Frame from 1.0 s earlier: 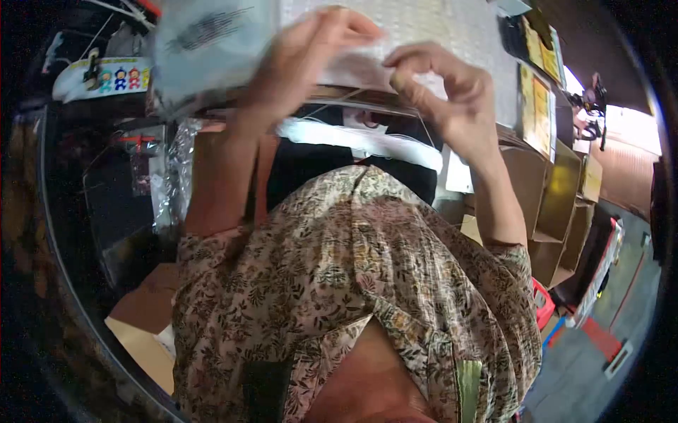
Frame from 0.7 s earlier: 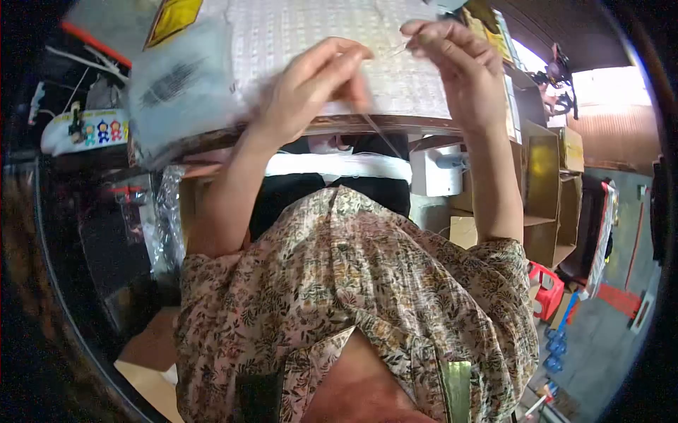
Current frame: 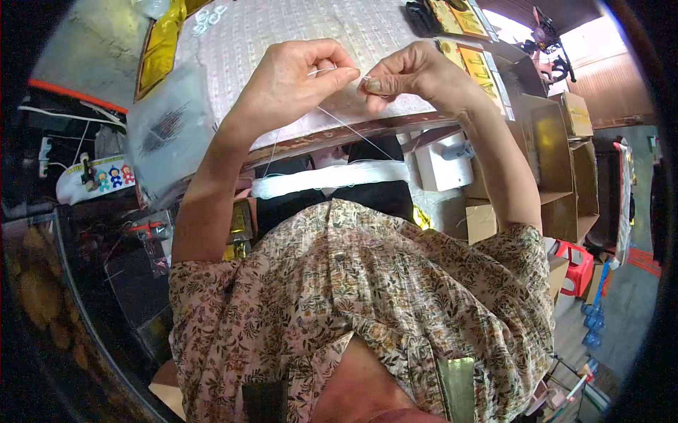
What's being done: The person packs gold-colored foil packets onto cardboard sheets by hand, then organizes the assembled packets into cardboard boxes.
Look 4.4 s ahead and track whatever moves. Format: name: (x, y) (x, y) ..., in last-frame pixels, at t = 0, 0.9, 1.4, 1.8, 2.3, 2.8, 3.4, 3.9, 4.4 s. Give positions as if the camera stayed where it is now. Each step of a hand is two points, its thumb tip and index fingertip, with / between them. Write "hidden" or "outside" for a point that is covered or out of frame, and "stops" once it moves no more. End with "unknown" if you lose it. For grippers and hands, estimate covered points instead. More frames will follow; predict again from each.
white string strand: (360, 76) (366, 79) (365, 74) (330, 130) (304, 72) (300, 7) (299, 22) (297, 61) (288, 27)
left hand: (350, 75)/(346, 73) (360, 100)/(362, 119) (349, 83)/(348, 106) (323, 65)/(329, 90) (281, 35)/(298, 61) (285, 31)/(301, 59) (263, 29)/(281, 50) (285, 43)/(287, 63) (269, 61)/(273, 56)
right hand: (369, 86)/(366, 93) (402, 73)/(371, 78) (412, 93)/(383, 69) (394, 102)/(351, 85) (357, 77)/(333, 52) (338, 37)/(300, 20) (340, 52)/(306, 32) (303, 75)/(287, 62) (293, 40)/(274, 38)

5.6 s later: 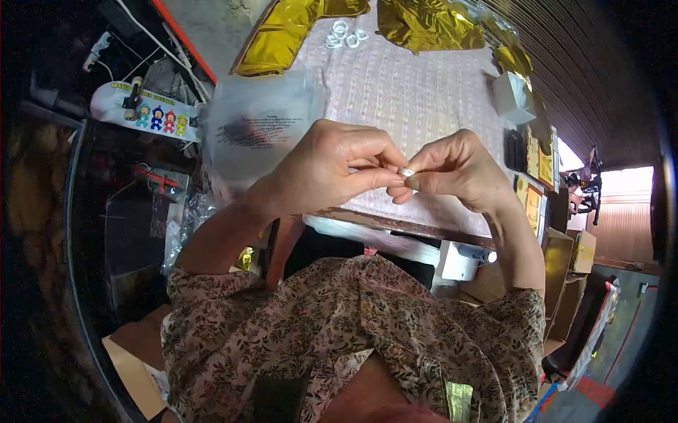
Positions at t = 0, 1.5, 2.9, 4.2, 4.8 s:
white string strand: (406, 173) (388, 42) hidden hidden hidden
yellow-orange FALL printed cards: (531, 207) (518, 214) (457, 200) (474, 213) (519, 250)
left hand: (394, 184)/(402, 169) (384, 67)/(389, 57) (453, 204)/(451, 201) (481, 217)/(483, 212) (408, 264)/(413, 259)
right hand: (411, 187)/(401, 176) (508, 257)/(524, 236) (513, 225)/(537, 219) (490, 264)/(499, 252) (534, 285)/(540, 279)

